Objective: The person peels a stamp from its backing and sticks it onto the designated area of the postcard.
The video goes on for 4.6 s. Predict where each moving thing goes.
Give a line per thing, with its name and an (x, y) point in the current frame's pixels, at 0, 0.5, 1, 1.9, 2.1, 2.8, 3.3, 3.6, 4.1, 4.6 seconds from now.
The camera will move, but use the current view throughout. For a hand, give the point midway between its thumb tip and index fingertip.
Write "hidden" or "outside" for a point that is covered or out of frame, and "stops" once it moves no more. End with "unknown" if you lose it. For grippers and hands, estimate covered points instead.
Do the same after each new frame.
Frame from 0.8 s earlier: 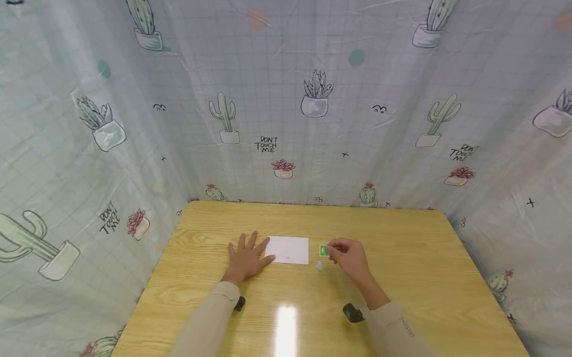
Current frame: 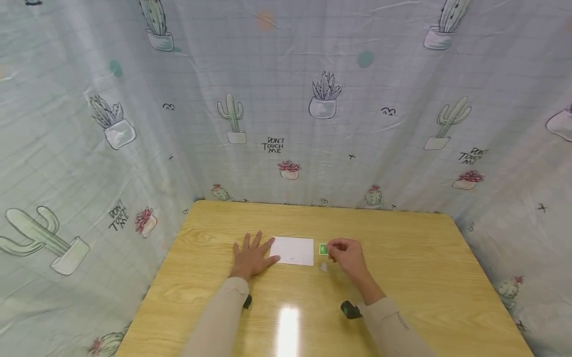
small green postage stamp: (324, 249) (322, 247) (319, 246) (315, 243) (314, 243) stops
right hand: (325, 248) (324, 246) (321, 245) (317, 242) (315, 242) stops

